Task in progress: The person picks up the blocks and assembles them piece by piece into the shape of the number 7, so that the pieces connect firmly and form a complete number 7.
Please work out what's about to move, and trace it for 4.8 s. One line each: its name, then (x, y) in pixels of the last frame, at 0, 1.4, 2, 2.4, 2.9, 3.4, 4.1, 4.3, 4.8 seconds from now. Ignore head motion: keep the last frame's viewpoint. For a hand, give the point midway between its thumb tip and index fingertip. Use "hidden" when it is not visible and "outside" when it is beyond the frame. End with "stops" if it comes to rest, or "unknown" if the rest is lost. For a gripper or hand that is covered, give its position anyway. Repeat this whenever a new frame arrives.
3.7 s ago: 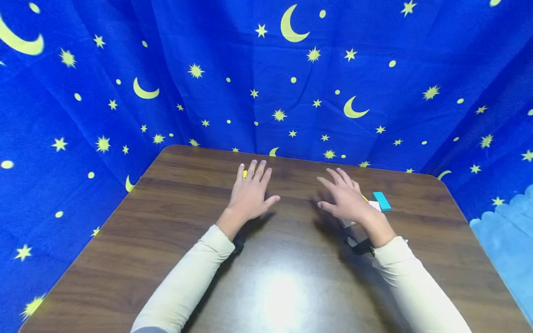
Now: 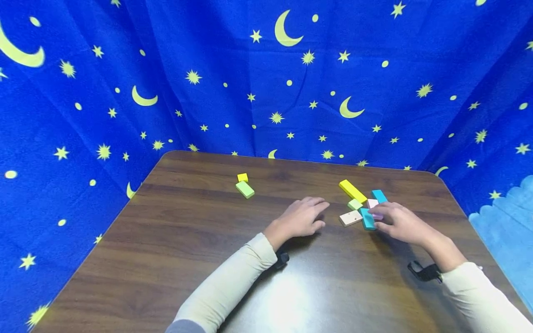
natural wood rectangular block: (351, 217) (352, 218) (352, 221) (352, 222) (352, 222) (348, 225) (320, 222) (312, 223) (297, 228)
left hand: (325, 213) (347, 229) (352, 224) (353, 225) (352, 225) (348, 226) (320, 225) (312, 225) (297, 230)

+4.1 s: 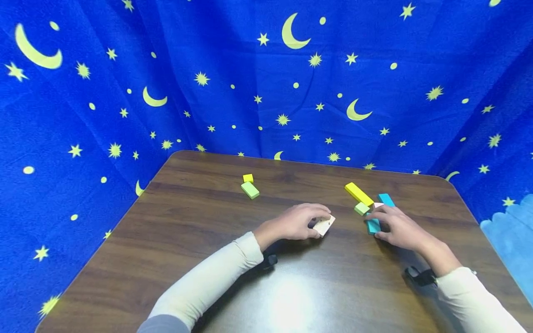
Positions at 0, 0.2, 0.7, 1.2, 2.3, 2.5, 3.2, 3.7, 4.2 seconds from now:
natural wood rectangular block: (324, 225) (316, 225) (301, 229) (291, 232) (283, 232) stops
left hand: (324, 227) (316, 227) (301, 232) (291, 235) (283, 236) (281, 232) (278, 237) (278, 237) (276, 242)

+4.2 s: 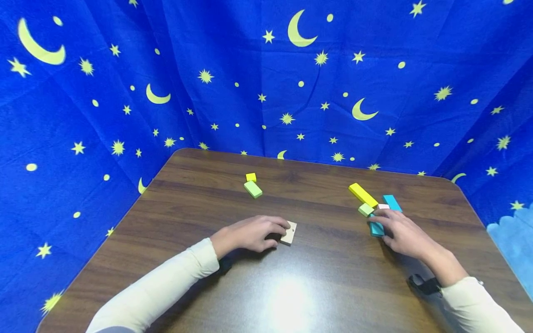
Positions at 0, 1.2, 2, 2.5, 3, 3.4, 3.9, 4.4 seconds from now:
teal rectangular block: (376, 227) (374, 229) (372, 232) (374, 233) (378, 225) (378, 209) (368, 193) (361, 187)
right hand: (373, 229) (373, 229) (370, 231) (371, 234) (373, 228) (373, 212) (364, 195) (360, 187)

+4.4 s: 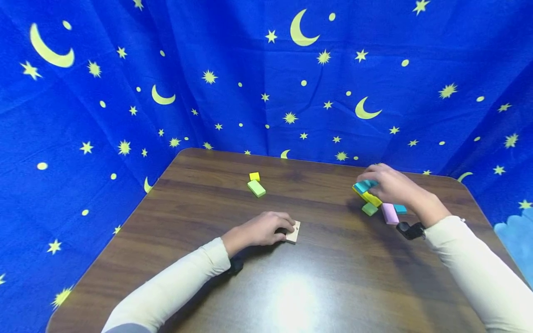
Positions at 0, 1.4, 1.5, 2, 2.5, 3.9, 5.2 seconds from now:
teal rectangular block: (364, 186) (351, 180) (350, 180) (337, 182) (319, 192) (306, 203) (300, 212)
right hand: (363, 186) (348, 180) (347, 179) (336, 181) (317, 192) (303, 202) (298, 208)

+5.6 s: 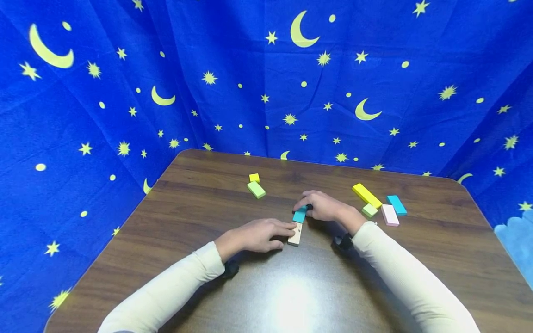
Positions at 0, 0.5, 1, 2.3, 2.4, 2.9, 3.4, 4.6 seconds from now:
left hand: (288, 240) (291, 238) (292, 237) (291, 238) (291, 239) (291, 238) (294, 230) (298, 230)
right hand: (298, 212) (301, 213) (302, 213) (301, 214) (302, 215) (301, 215) (309, 207) (367, 197)

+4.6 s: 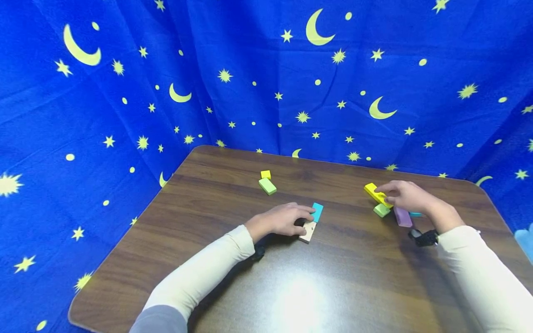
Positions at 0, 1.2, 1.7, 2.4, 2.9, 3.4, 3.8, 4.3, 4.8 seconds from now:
right hand: (379, 196) (388, 199) (391, 202) (389, 202) (394, 207) (397, 216) (397, 216) (399, 223) (394, 224)

